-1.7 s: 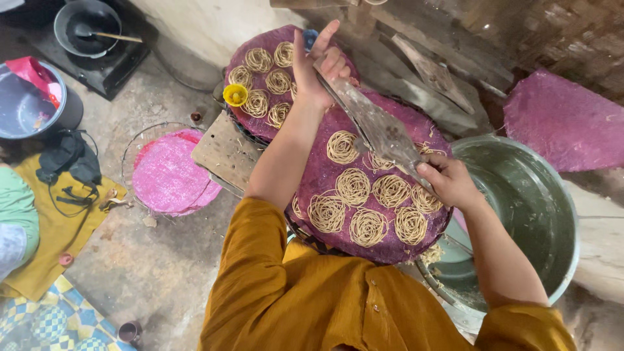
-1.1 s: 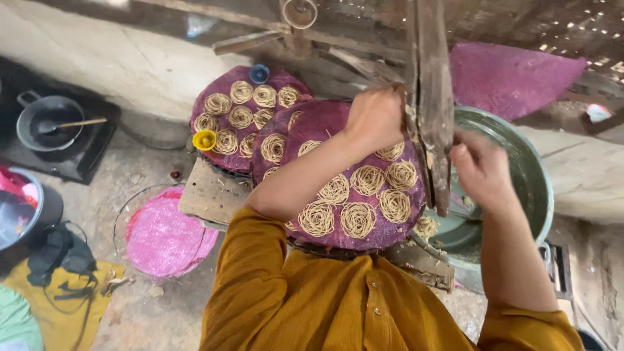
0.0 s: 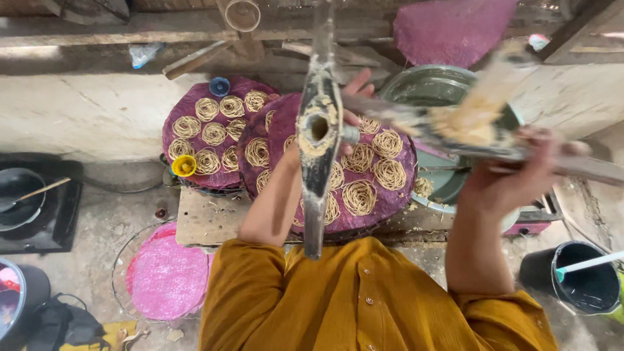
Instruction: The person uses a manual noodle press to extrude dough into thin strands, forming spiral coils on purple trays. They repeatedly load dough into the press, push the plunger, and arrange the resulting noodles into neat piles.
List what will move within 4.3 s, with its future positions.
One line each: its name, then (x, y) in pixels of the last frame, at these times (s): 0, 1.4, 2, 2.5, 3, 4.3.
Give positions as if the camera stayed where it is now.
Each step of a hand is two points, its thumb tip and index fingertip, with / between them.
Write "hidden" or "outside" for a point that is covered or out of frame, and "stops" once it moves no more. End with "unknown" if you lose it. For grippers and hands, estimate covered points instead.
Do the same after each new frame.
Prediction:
wooden press handle with metal barrel: (319, 129) (162, 204) (183, 207) (281, 192) (339, 206) (381, 181)
wooden press handle with white plunger: (473, 132) (242, 150) (266, 155) (372, 159) (415, 167) (451, 147)
long wooden-handled dough spatula: (444, 168) (444, 168) (441, 166) (432, 172) (425, 175) (434, 187)
left hand: (345, 148)/(347, 124) (174, 197)/(166, 182) (196, 199)/(187, 182) (306, 186)/(294, 168) (368, 194)/(353, 180) (413, 171)/(396, 161)
right hand: (546, 142)/(568, 142) (354, 145)/(343, 138) (450, 157)/(452, 153) (436, 173)/(434, 162) (418, 169)/(414, 165) (432, 188)/(424, 187)

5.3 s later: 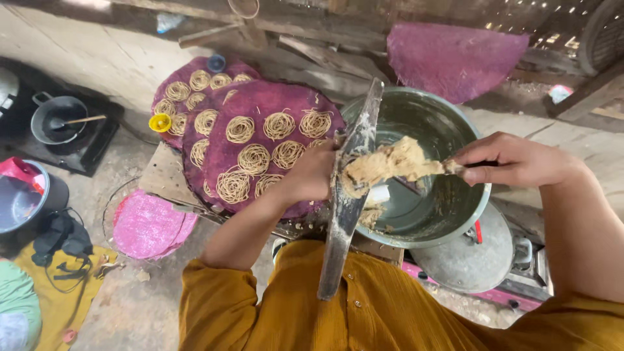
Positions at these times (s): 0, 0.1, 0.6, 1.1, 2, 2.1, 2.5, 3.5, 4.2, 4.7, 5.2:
wooden press handle with metal barrel: (351, 180) (352, 176) (357, 158) (366, 157) (382, 155) (365, 151) (377, 164) (273, 139) (330, 161) hidden hidden
wooden press handle with white plunger: (376, 197) (376, 192) (380, 184) (384, 179) (403, 193) (390, 190) (397, 200) (361, 186) (422, 185) (401, 181) (418, 195)
long wooden-handled dough spatula: (449, 168) (447, 160) (453, 149) (443, 139) (435, 167) (449, 175) (441, 189) (405, 210) stops
left hand: (351, 182)/(352, 160) (352, 178)/(355, 158) (347, 152)/(348, 147) (359, 163)/(356, 150) (365, 157)/(372, 140) (365, 156)/(368, 146) (365, 168)/(363, 149) (308, 157)/(307, 138) (346, 185)/(356, 166) (370, 182)/(376, 166) (394, 126)/(392, 94)
right hand: (465, 179)/(453, 171) (457, 174)/(446, 155) (423, 163)/(413, 150) (448, 149)/(459, 132) (429, 175)/(435, 166) (445, 183)/(455, 170) (430, 192)/(440, 184) (399, 202)/(396, 184) (389, 231)/(442, 181) (367, 238)/(408, 194) (420, 261)/(405, 212)

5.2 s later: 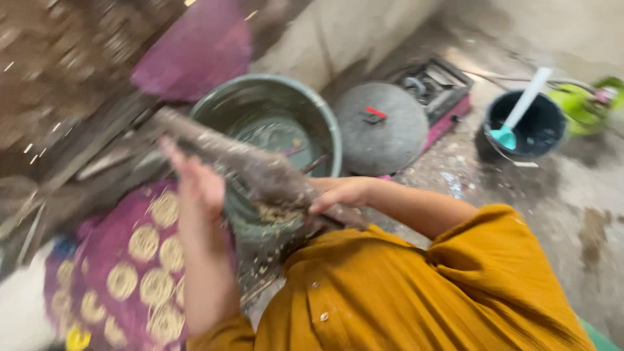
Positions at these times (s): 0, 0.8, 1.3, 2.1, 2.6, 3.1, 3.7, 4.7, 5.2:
wooden press handle with metal barrel: hidden (275, 177) (236, 149) (172, 237) outside (112, 321) (112, 314) (107, 333) (125, 303)
wooden press handle with white plunger: (265, 174) (283, 158) (249, 116) (172, 202) (96, 335) (104, 292) (105, 287) (111, 314) (133, 288)
large round tray with purple mats and noodle coils: (146, 268) (146, 268) (158, 263) (133, 287) stops
left hand: (179, 161)/(165, 132) (126, 228)/(109, 219) outside/(81, 349) outside outside outside outside outside outside
right hand: (314, 214)/(280, 189) (323, 180)/(310, 180) (270, 146)/(260, 157) (189, 242)/(202, 245) (189, 296)/(207, 303) (140, 292)/(167, 289) (145, 281)/(174, 271) (203, 279)/(221, 265) (210, 269)/(230, 248)

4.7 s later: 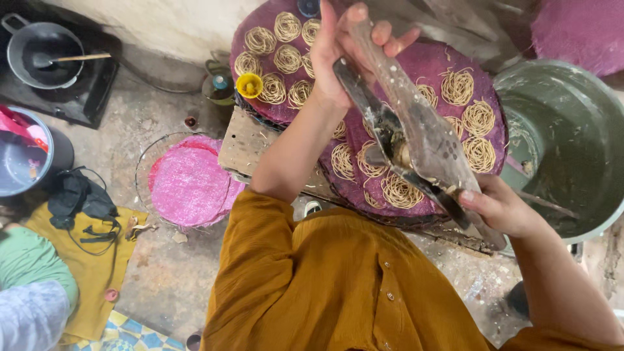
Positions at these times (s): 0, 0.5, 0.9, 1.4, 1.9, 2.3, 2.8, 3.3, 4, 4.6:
wooden press handle with metal barrel: (393, 146) (408, 138) (418, 105) (391, 68) (394, 72) (380, 65) (412, 58) (424, 45) (434, 54) (431, 62)
wooden press handle with white plunger: (431, 144) (440, 142) (460, 97) (415, 55) (420, 59) (405, 51) (438, 46) (447, 29) (455, 34) (449, 53)
left hand: (322, 7)/(361, 25) (359, 15)/(394, 31) unknown
right hand: (468, 197)/(456, 194) (476, 195)/(464, 188) (492, 145)/(475, 163) (451, 91)/(438, 110) (457, 101)/(450, 113) (441, 98)/(439, 100) (477, 98)/(460, 99) (479, 71)/(463, 96) (492, 76)/(490, 85) (478, 95)/(478, 92)

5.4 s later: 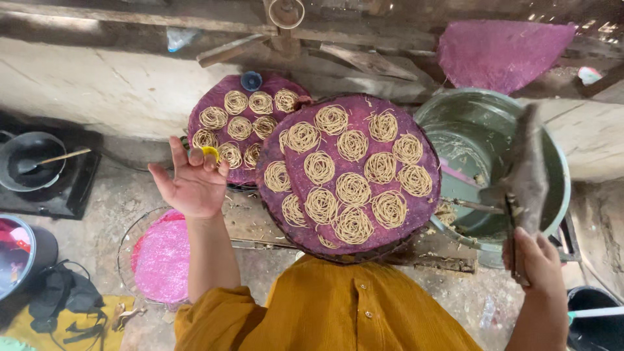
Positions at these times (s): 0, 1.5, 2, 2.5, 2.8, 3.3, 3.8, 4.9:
wooden press handle with metal barrel: (511, 210) (438, 191) (465, 205) (451, 197) (459, 193) (449, 199) (466, 211) (449, 198)
wooden press handle with white plunger: (527, 183) (608, 163) (549, 169) (531, 172) (537, 171) (532, 182) (541, 186) (487, 225)
long wooden-handled dough spatula: (473, 205) (473, 205) (464, 206) (459, 202) (449, 212) (473, 215) (468, 214) (581, 177)
left hand: (151, 164)/(176, 139) (461, 197)/(455, 180) (495, 201)/(487, 182) (479, 194)/(477, 178) (486, 195)/(486, 179) (476, 199)/(472, 179) (498, 214)/(493, 192) (451, 209)/(441, 187)
right hand: (524, 230)/(510, 234) outside (457, 210)/(455, 182) (463, 203)/(456, 199) (450, 213)/(439, 211) (483, 213)/(469, 209) (478, 210)/(465, 208) (610, 191)/(576, 174)

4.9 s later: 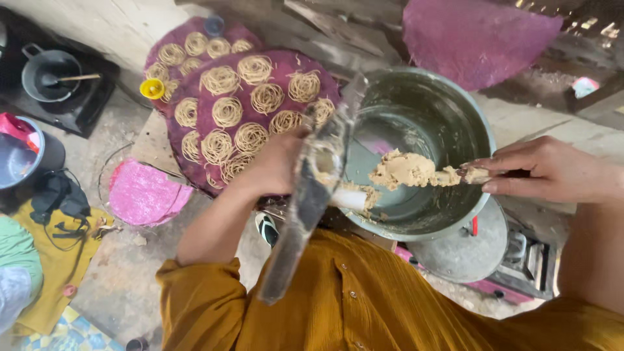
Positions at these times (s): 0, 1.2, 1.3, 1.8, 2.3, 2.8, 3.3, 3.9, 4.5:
wooden press handle with metal barrel: (322, 164) (350, 140) (346, 141) (339, 142) (337, 130) (340, 125) (357, 141) (343, 120) (379, 120)
wooden press handle with white plunger: (353, 200) (367, 174) (365, 174) (359, 175) (355, 169) (359, 168) (373, 178) (368, 161) (402, 148)
long wooden-handled dough spatula: (473, 175) (451, 152) (448, 152) (441, 141) (445, 137) (449, 135) (462, 124) (463, 136) (437, 154)
left hand: (318, 175)/(319, 152) (337, 139)/(339, 128) (335, 141)/(338, 129) (331, 144)/(331, 131) (335, 128)/(335, 118) (330, 125)/(331, 109) (346, 142)/(347, 134) (344, 125)/(344, 114) (371, 120)/(364, 104)
right hand: (489, 194)/(468, 171) (461, 153)/(469, 135) (465, 151)/(470, 137) (450, 137)/(454, 133) (450, 136)/(453, 123) (454, 145)/(464, 125) (408, 139)/(422, 131) (461, 138)/(475, 126) (438, 159)/(451, 152)

